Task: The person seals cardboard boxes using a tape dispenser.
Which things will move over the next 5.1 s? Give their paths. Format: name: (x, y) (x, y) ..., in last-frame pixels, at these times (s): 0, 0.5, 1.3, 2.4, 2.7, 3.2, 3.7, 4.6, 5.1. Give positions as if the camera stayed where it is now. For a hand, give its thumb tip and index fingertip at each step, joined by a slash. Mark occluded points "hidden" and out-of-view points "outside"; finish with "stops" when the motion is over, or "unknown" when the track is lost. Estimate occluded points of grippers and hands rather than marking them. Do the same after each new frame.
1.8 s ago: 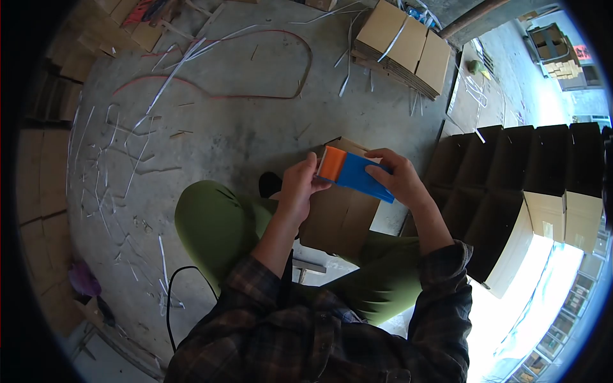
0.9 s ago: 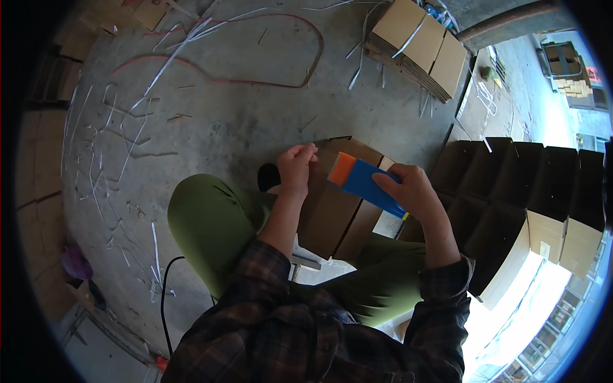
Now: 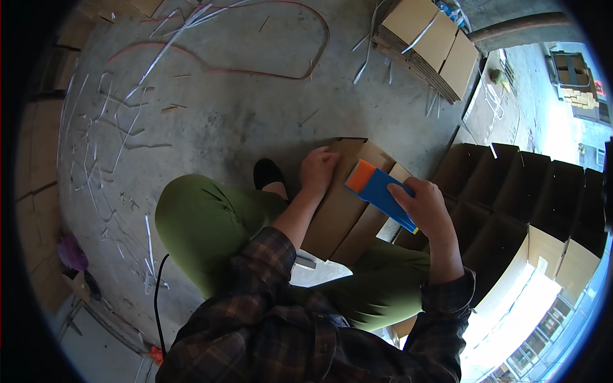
blue and orange tape dispenser: (381, 190) (382, 189) (386, 195) (387, 191) (387, 192) (388, 193) (401, 204) (415, 209) (412, 209)
left hand: (336, 153)/(333, 154) (333, 160)/(340, 155) (324, 261)/(363, 244) (332, 267)/(364, 241) (345, 258)/(371, 233) (353, 250)/(382, 238) (359, 240)/(372, 239) (362, 237)/(377, 238) (367, 241)/(380, 241)
right hand: (392, 188)/(405, 195) (392, 182)/(404, 189) (392, 184)/(402, 187) (389, 192)/(393, 181) (387, 194)/(398, 189) (389, 189)/(399, 194) (409, 208)/(416, 208) (418, 210)/(424, 210) (413, 207)/(423, 206)

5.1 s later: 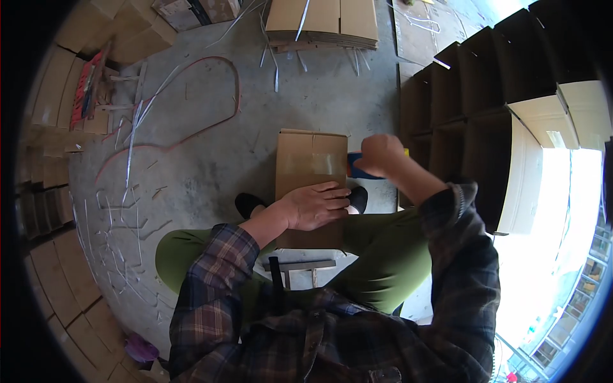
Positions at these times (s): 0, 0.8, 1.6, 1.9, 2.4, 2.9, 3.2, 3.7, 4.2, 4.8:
blue and orange tape dispenser: (362, 166) (351, 236) (338, 238) (335, 240) (337, 230) (333, 225) (333, 226) (335, 225) (378, 230) (387, 216)
left hand: (332, 218)/(348, 212) (295, 222)/(317, 221) (286, 221)/(307, 224) (273, 219)/(281, 221) (249, 208)/(254, 210) (273, 207)/(274, 207) (274, 208)/(272, 204) (293, 222)/(267, 192) (318, 239)/(319, 191) (321, 240)/(321, 192)
right hand: (360, 163)/(374, 157) (361, 241)/(373, 227) (347, 245)/(358, 232) (344, 247)/(356, 234) (341, 234)/(358, 225) (331, 228)/(353, 220) (331, 227)/(352, 217) (332, 226)/(351, 216) (379, 235)/(391, 224) (387, 218)/(398, 211)

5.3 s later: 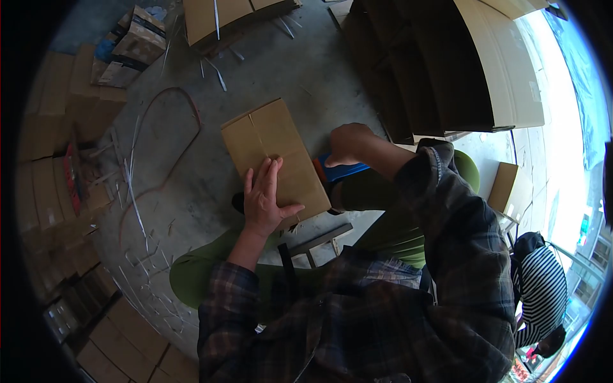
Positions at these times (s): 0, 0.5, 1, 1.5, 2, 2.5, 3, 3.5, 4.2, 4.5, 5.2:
blue and orange tape dispenser: (340, 168) (340, 170) (359, 155) (338, 144) (324, 143) (292, 97) (235, 180) (214, 178) (208, 172) stops
assembled brown cardboard box: (275, 163) (275, 163) (276, 163) (279, 163) (282, 157) (262, 149) stops
left hand: (305, 206)/(275, 160) (302, 206)/(278, 162) (300, 206)/(274, 162) (298, 204)/(274, 161) (243, 143)/(217, 125) (206, 176)/(191, 180) (195, 193)/(214, 183) (175, 195)/(180, 196) (164, 198)/(169, 199) (164, 198)/(168, 197) (173, 193)/(178, 193)
right hand: (329, 165)/(341, 151) (326, 166)/(333, 151) (320, 160)/(323, 155) (312, 147)/(325, 140) (313, 141)/(328, 132) (294, 94)/(318, 86) (231, 180)/(252, 163) (209, 178)/(226, 163) (200, 171)/(221, 155) stops

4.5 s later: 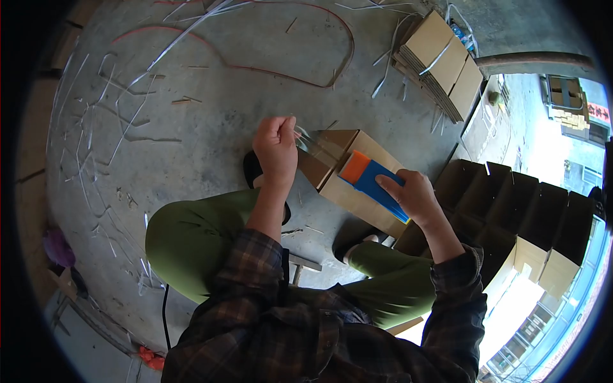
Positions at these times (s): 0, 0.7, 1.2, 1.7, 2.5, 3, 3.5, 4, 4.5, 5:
blue and orange tape dispenser: (374, 180) (373, 179) (373, 180) (374, 181) (378, 182) (386, 191) (445, 234) (436, 227) (433, 227) (443, 237)
assembled brown cardboard box: (354, 179) (354, 179) (361, 180) (361, 181) (376, 186) (393, 196) (398, 199) (386, 192) (376, 185) (379, 183)
left hand: (290, 119)/(291, 123) (291, 121)/(292, 126) (319, 143)/(319, 146) (318, 150)/(311, 148) (344, 138)/(351, 120) (384, 169)/(380, 134) (392, 180)/(389, 143) (395, 199)/(406, 163) (408, 227)/(430, 196) (409, 223)/(430, 201)
right hand: (378, 179)/(393, 190) (380, 180)/(394, 189) (379, 178)/(396, 191) (378, 177)/(395, 190) (379, 177)/(395, 186) (385, 184)/(395, 187) (449, 237)/(452, 237) (440, 226)/(442, 227) (438, 228)/(439, 228) (447, 241)/(447, 238)

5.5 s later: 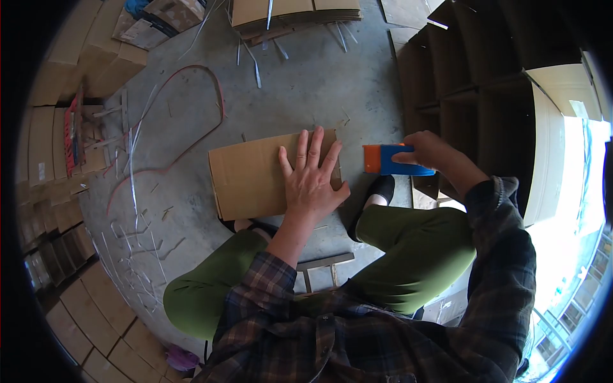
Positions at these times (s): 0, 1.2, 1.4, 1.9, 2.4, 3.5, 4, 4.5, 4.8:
blue and orange tape dispenser: (395, 160) (353, 178) (374, 166) (380, 147) (381, 170) (373, 177) (383, 235) stops
assembled brown cardboard box: (275, 175) (273, 177) (272, 177) (274, 178) (275, 195) (280, 191) (275, 197) (288, 202) (287, 196)
left hand: (343, 183)/(338, 144) (349, 189)/(328, 138) (352, 190)/(329, 137) (238, 188)/(206, 185) (218, 167)/(210, 158) (236, 201)/(240, 192) (326, 212)/(322, 189) (267, 138)/(255, 121) (249, 121)/(241, 134)
right hand: (392, 162)/(408, 154) (346, 164)/(347, 161) (343, 171)/(343, 166) (371, 144)/(381, 142) (350, 189)/(334, 175) (334, 183)/(322, 163) (351, 244)/(331, 223) stops

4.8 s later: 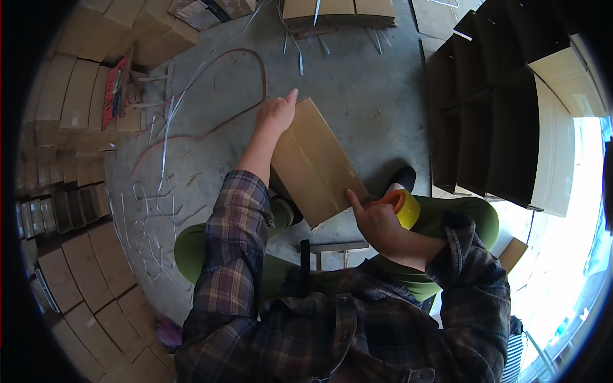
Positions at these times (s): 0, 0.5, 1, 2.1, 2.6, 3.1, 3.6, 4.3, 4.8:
blue and orange tape dispenser: (398, 208) (428, 191) (432, 183) hidden hidden (413, 178) (397, 135) (385, 121) (388, 128)
assembled brown cardboard box: (316, 163) (342, 140) (326, 129) (592, 189) (584, 154) (579, 147) stops
flattened cardboard box: (338, 9) (338, 9) (338, 9) (338, 9) (338, 9) (338, 9) (338, 9) outside outside
left hand: (294, 90)/(284, 104) (252, 139)/(251, 139) (283, 147)/(290, 148) unknown
right hand: (371, 217)/(353, 192) (396, 191)/(395, 161) (390, 177)/(396, 151) (417, 226)/(412, 218) (411, 218)/(407, 210) (409, 179)/(420, 158) (398, 139)/(404, 118) (388, 128)/(391, 104) (386, 133)/(395, 117)

